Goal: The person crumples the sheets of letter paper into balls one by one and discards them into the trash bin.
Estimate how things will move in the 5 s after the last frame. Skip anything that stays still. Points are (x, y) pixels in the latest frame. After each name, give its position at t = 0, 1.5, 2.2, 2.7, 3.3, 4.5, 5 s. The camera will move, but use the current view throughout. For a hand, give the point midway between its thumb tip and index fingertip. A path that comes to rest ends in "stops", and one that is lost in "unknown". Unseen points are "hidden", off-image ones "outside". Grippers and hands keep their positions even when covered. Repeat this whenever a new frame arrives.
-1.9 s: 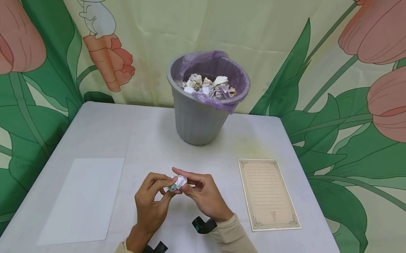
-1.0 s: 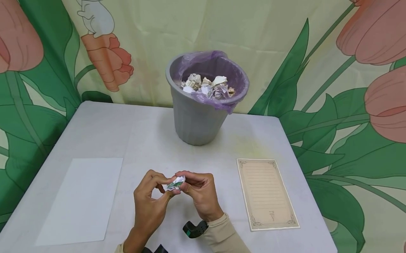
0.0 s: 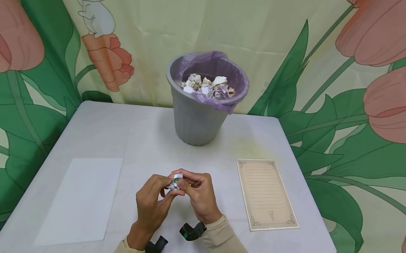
crumpled white and green paper ball: (175, 182) (188, 166) (196, 155) (199, 146) (203, 133) (214, 91) (214, 74)
left hand: (178, 187) (186, 168) (193, 158) (195, 149) (200, 135) (211, 90) (212, 73)
right hand: (174, 177) (194, 166) (202, 154) (205, 146) (211, 132) (222, 89) (222, 72)

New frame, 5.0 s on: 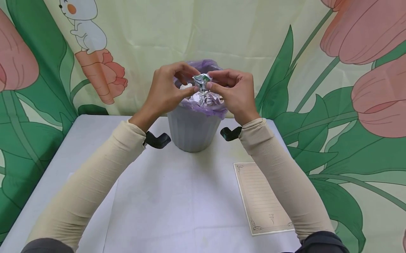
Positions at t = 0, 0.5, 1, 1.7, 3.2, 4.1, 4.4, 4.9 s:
left hand: (199, 80) (198, 79) (193, 77) (169, 95) (127, 173) (90, 191) (80, 195) (70, 198)
right hand: (209, 79) (205, 78) (208, 77) (201, 98) (153, 166) (125, 185) (118, 192) (110, 201)

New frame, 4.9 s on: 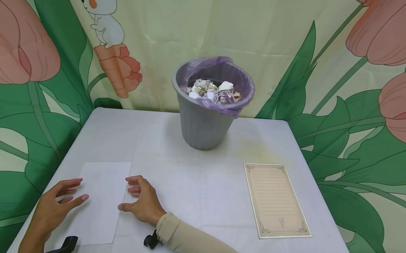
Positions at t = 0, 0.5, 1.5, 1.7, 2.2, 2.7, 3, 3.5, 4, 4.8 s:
white letter paper with green print: (95, 202) (95, 202) (99, 205) (101, 202) (121, 191) (143, 187) (151, 188) (155, 189) (159, 183) (164, 178)
left hand: (85, 188) (82, 186) (83, 186) (84, 183) (99, 179) (130, 178) (140, 179) (150, 183) (150, 185) (156, 181)
right hand: (122, 194) (120, 197) (127, 195) (131, 194) (148, 194) (171, 185) (178, 179) (182, 176) (185, 172) (186, 172)

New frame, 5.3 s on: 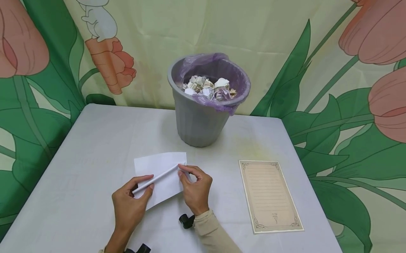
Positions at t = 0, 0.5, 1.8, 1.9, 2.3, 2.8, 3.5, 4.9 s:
white letter paper with green print: (160, 177) (161, 182) (169, 184) (170, 183) (174, 185) (174, 182) (170, 182) (169, 179)
left hand: (153, 182) (159, 189) (166, 183) (167, 182) (173, 184) (175, 180) (172, 177) (178, 179)
right hand: (180, 169) (179, 170) (184, 173) (184, 173) (184, 173) (180, 174) (173, 178) (180, 172)

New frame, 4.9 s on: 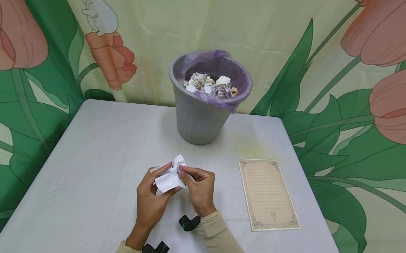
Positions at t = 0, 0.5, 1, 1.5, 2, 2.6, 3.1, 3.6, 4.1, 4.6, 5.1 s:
left hand: (178, 177) (173, 175) (173, 176) (175, 177) (168, 174) (168, 177) (170, 175) (179, 179) (176, 181) (173, 182) (173, 184)
right hand: (181, 170) (177, 172) (174, 176) (179, 171) (176, 169) (170, 174) (172, 174) (180, 171) (177, 174) (174, 176) (173, 176)

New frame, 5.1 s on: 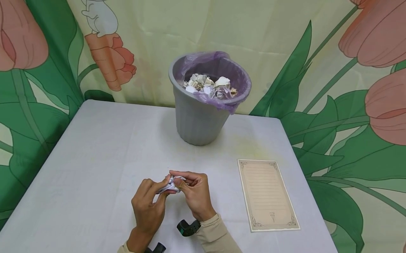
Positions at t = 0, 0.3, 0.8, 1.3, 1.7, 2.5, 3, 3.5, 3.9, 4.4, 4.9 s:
right hand: (172, 177) (173, 176) (171, 172) (173, 173) (177, 174) (178, 176) (184, 174) (179, 178) (177, 180) (176, 182) (181, 176)

